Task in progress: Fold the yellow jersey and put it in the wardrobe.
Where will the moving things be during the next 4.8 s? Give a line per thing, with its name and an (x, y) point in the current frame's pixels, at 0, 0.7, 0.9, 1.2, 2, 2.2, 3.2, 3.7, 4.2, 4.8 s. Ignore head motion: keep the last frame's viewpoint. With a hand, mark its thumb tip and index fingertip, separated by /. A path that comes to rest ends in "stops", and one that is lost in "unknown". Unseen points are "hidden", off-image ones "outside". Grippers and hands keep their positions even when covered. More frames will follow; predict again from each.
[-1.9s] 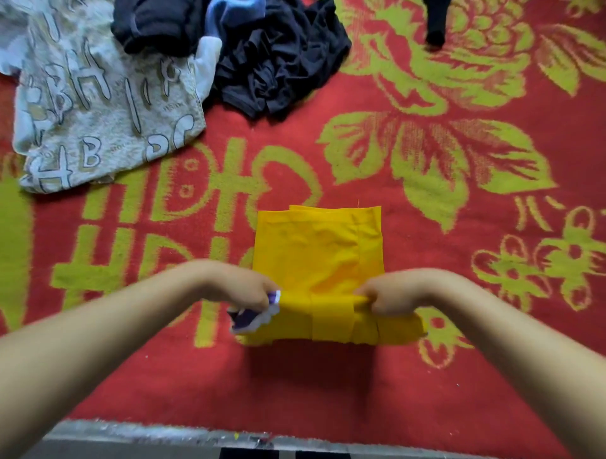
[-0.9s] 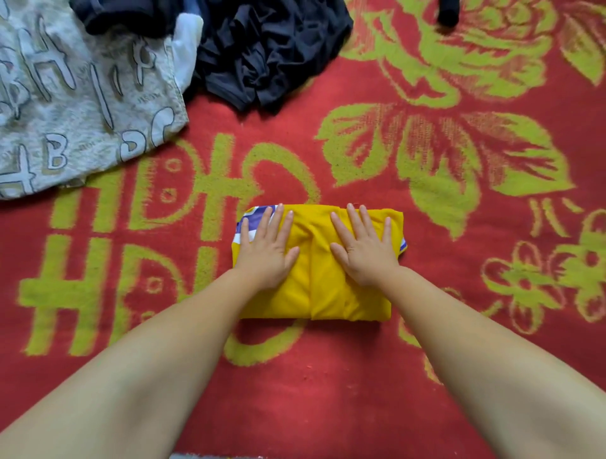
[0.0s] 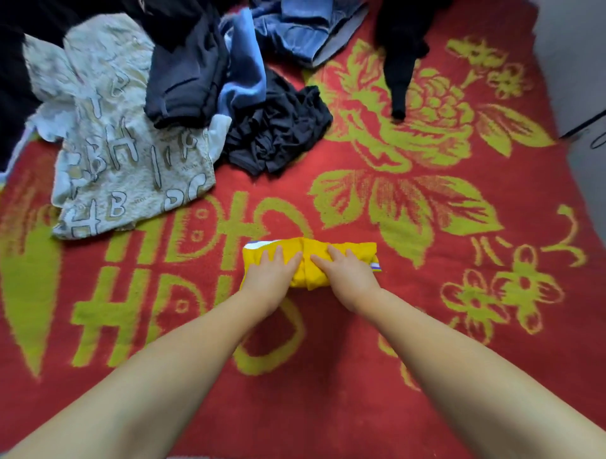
yellow jersey: (309, 263) (40, 355) outside hidden hidden hidden outside outside outside outside
left hand: (276, 272)/(299, 244) outside outside unknown
right hand: (333, 268)/(311, 249) (99, 326)/outside outside unknown

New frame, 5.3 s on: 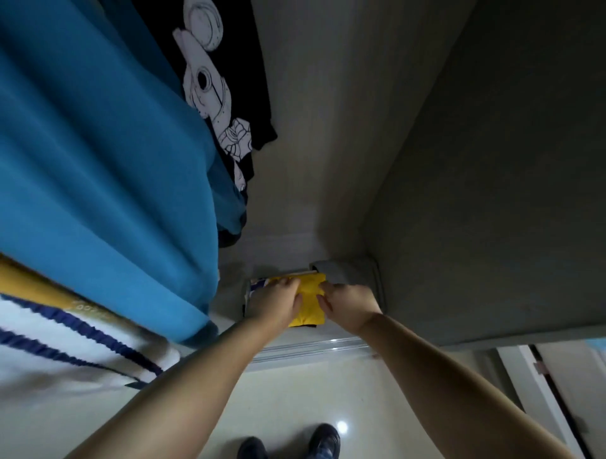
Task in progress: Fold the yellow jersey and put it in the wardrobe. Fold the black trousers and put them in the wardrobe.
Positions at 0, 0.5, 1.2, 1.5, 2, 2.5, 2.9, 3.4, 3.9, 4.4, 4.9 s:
left hand: (301, 289)/(297, 278) (403, 345)/(398, 324) unknown
right hand: (316, 293)/(320, 284) (472, 374)/(480, 375) unknown

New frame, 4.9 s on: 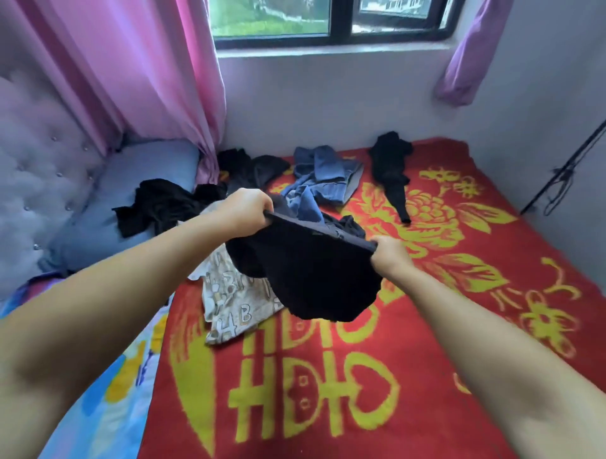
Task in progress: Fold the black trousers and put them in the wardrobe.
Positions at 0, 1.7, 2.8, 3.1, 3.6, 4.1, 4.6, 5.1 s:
black trousers: (311, 265) (401, 325) (412, 380) (423, 376) (379, 393) (364, 377) (374, 368) (375, 381)
left hand: (262, 217)/(271, 219) (473, 215)/(468, 209) (595, 431)/(548, 389) (462, 390)/(460, 384) (275, 403)/(273, 399) (259, 358)/(258, 355) (276, 374)/(286, 361) (262, 418)/(269, 414)
right hand: (377, 254)/(365, 253) (497, 376)/(481, 383) (507, 341)/(494, 326) (525, 349)/(520, 321) (364, 362)/(361, 356) (361, 341)/(364, 342) (315, 411)/(319, 396) (333, 439)/(324, 434)

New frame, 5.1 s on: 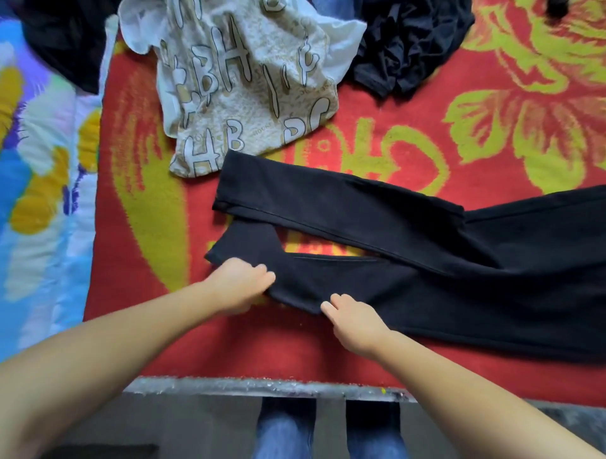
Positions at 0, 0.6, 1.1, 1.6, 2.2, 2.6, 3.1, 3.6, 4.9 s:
black trousers: (417, 270) (422, 268) (452, 290) (414, 291) (441, 292) (505, 301) (474, 304) (498, 305) (433, 306)
left hand: (250, 285)/(260, 280) (254, 188)/(273, 154) (227, 220)/(238, 212) (229, 325)/(236, 312) (520, 254)/(500, 226) (533, 279)/(542, 271) (528, 307)/(514, 276) (594, 303)/(568, 291) (496, 278)/(477, 265)
right hand: (340, 319)/(329, 310) (421, 216)/(409, 188) (458, 221)/(464, 211) (407, 332)/(387, 320) outside/(570, 183) outside outside outside (563, 292)/(562, 265)

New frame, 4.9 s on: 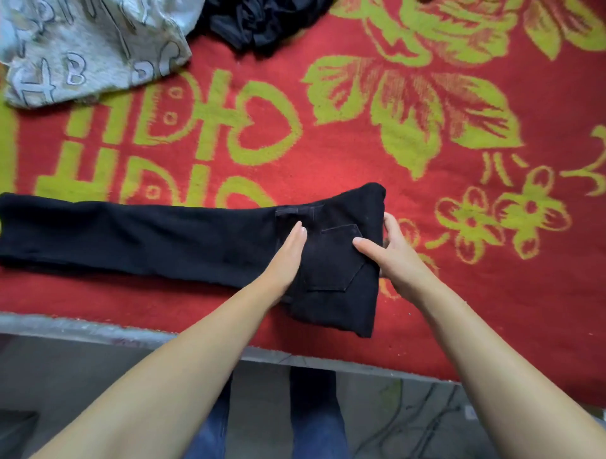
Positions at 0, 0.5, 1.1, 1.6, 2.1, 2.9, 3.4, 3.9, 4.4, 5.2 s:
black trousers: (232, 248) (90, 246) (104, 239) outside outside outside outside hidden hidden hidden
left hand: (305, 226)/(305, 220) (165, 237)/(164, 226) (161, 221)/(174, 220) outside (57, 240)/(27, 218) (155, 265)/(87, 247) (13, 265)/outside outside unknown
right hand: (352, 239)/(361, 214) (190, 233)/(191, 205) (219, 235)/(228, 221) outside (79, 218)/(58, 198) (148, 221)/(97, 224) outside outside unknown

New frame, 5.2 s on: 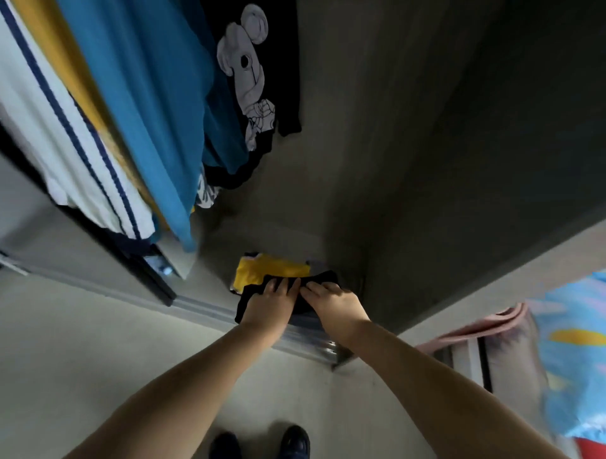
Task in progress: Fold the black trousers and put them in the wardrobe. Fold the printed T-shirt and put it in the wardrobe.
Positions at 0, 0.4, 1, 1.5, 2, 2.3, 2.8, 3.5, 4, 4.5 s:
black trousers: (294, 298) (310, 271) (330, 291) (333, 289) (333, 289) (333, 289) hidden hidden hidden hidden
left hand: (285, 301)/(296, 268) (311, 267)/(321, 251) (324, 307)/(333, 294) (323, 302)/(333, 285) (347, 248)/(354, 230) (342, 256)/(354, 238) outside unknown
right hand: (322, 303)/(302, 280) (333, 273)/(322, 257) (339, 312)/(336, 298) (341, 307)/(343, 288) (359, 248)/(366, 252) (364, 275)/(371, 281) outside unknown

